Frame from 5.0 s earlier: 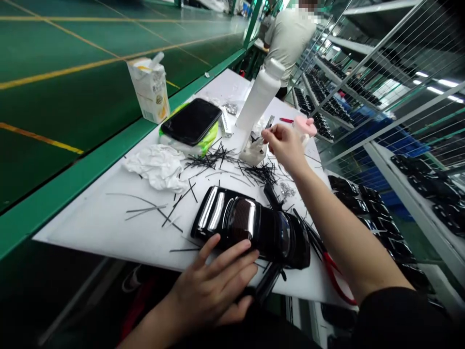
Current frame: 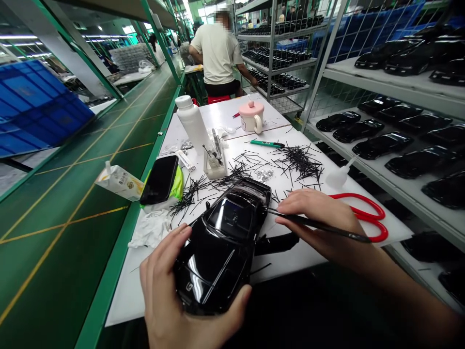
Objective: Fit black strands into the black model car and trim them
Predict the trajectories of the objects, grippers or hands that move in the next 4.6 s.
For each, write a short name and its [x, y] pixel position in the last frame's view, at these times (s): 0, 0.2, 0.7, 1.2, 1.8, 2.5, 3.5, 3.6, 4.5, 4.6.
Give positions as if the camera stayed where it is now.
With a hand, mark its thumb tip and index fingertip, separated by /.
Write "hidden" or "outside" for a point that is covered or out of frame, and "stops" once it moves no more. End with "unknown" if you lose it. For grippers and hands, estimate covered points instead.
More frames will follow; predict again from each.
black model car: [225, 242] [227, 246] [229, 249] [232, 237] [230, 236] [227, 231] [222, 233] stops
black tweezers: [320, 226] [314, 241] [317, 226] [294, 227] [295, 228] [297, 196] [271, 198] stops
thin black strand: hidden hidden hidden hidden hidden hidden [275, 170] [278, 157] [262, 221] [262, 220]
left hand: [234, 272]/[188, 231] [240, 275]/[194, 234] [242, 283]/[199, 244] [219, 281]/[197, 246] [239, 225]/[262, 220] [247, 223]/[257, 215] [253, 225]/[262, 209] [254, 224]/[262, 210] [258, 221]/[264, 209] [258, 222]/[265, 210]
right hand: [280, 222]/[280, 221] [276, 227]/[277, 228] [280, 225]/[277, 225] [270, 238]/[269, 237] [273, 242]/[272, 238] [299, 205]/[309, 212] [278, 173]/[279, 175] [279, 168]/[281, 170] [268, 224]/[273, 221] [267, 224]/[272, 221]

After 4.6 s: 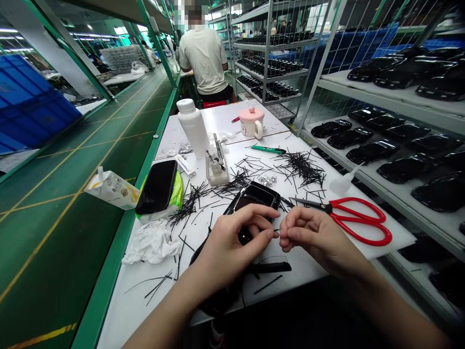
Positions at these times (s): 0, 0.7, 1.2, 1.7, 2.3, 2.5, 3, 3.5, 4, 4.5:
thin black strand: [278, 231] [280, 232] [279, 233] [279, 237] [279, 235] [277, 236] [283, 234] [281, 238] [271, 244] [278, 240]
left hand: [274, 233]/[279, 219] [272, 239]/[283, 227] [271, 240]/[284, 227] [275, 242]/[286, 230] [278, 240]/[285, 224] [273, 239]/[283, 221] [259, 234]/[274, 224] [260, 232]/[272, 227] stops
right hand: [284, 234]/[288, 231] [282, 238]/[284, 237] [282, 237]/[280, 234] [278, 238]/[277, 241] [281, 238]/[282, 239] [281, 241]/[281, 244] [299, 237]/[303, 244] [300, 242]/[303, 249] [269, 239]/[267, 234] [274, 236]/[268, 238]

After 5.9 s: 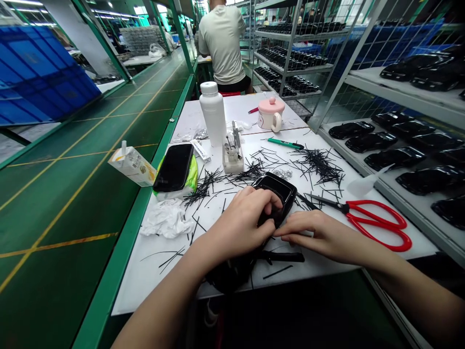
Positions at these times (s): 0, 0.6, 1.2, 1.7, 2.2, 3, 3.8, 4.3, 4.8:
red-handled scissors: [360, 215] [360, 215] [360, 215] [360, 215] [360, 215] [360, 215] [357, 212] [357, 240] [353, 241]
thin black strand: [275, 236] [268, 238] [267, 241] [269, 241] [287, 234] [300, 226] [299, 213] stops
left hand: [268, 220]/[280, 213] [262, 204]/[271, 196] [265, 206]/[275, 197] [270, 213]/[282, 206] [278, 236]/[296, 230] [279, 230]/[284, 230] [275, 216]/[278, 215] stops
right hand: [283, 237]/[272, 241] [281, 243]/[267, 240] [280, 243]/[266, 244] [278, 245]/[268, 248] [298, 233]/[286, 239] [322, 220]/[308, 220] [362, 220]/[359, 209] [354, 246]/[343, 216] [350, 245]/[334, 220]

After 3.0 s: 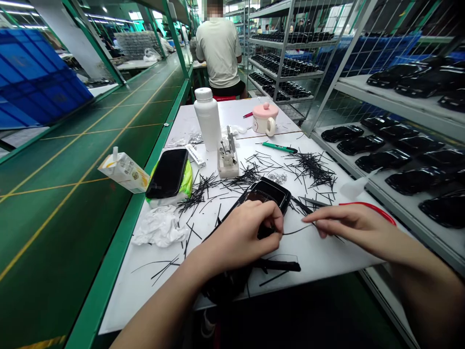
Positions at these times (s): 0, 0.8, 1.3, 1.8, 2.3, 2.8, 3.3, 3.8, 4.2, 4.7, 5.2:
red-handled scissors: [352, 211] [350, 214] [351, 243] [347, 244] [339, 248] [336, 246] [335, 246] [360, 227] [348, 214] stops
small white glue bottle: [353, 189] [353, 189] [353, 189] [353, 189] [353, 189] [353, 189] [353, 189] [353, 189] [353, 189] [361, 181] [335, 220]
thin black strand: [296, 231] [294, 218] [293, 216] [292, 216] [290, 220] [287, 221] [282, 221] [281, 221] hidden hidden hidden
left hand: [275, 236]/[279, 235] [271, 221]/[273, 221] [273, 222]/[274, 220] [272, 222]/[273, 220] [273, 222]/[273, 222] [272, 221]/[269, 221] [273, 222]/[269, 222] [273, 223]/[270, 223] [274, 221]/[270, 221] [272, 218]/[267, 220] [262, 215]/[259, 215]
right hand: [317, 224]/[304, 224] [356, 222]/[353, 211] [349, 249]/[337, 220] [345, 249]/[328, 224] [340, 253]/[320, 230] [339, 251]/[321, 229] [338, 253]/[320, 230] [360, 237]/[347, 211] [344, 221]/[334, 202] [351, 186]/[354, 176] [311, 218]/[308, 215]

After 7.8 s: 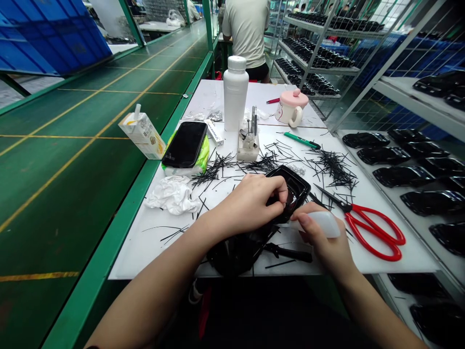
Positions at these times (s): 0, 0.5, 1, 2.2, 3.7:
black tweezers: [322, 204] [322, 204] [322, 204] [382, 212] [326, 231]
small white glue bottle: [321, 225] [328, 225] [405, 187] [392, 189] [392, 189]
thin black strand: hidden hidden hidden [309, 213] [280, 229]
left hand: [280, 203]/[281, 207] [279, 203]/[280, 206] [282, 206]/[285, 211] [291, 212]/[294, 217] [286, 189]/[282, 186]
right hand: [296, 213]/[293, 223] [302, 212]/[298, 224] [392, 185]/[400, 164] [342, 213]/[345, 210] [296, 233]/[297, 236]

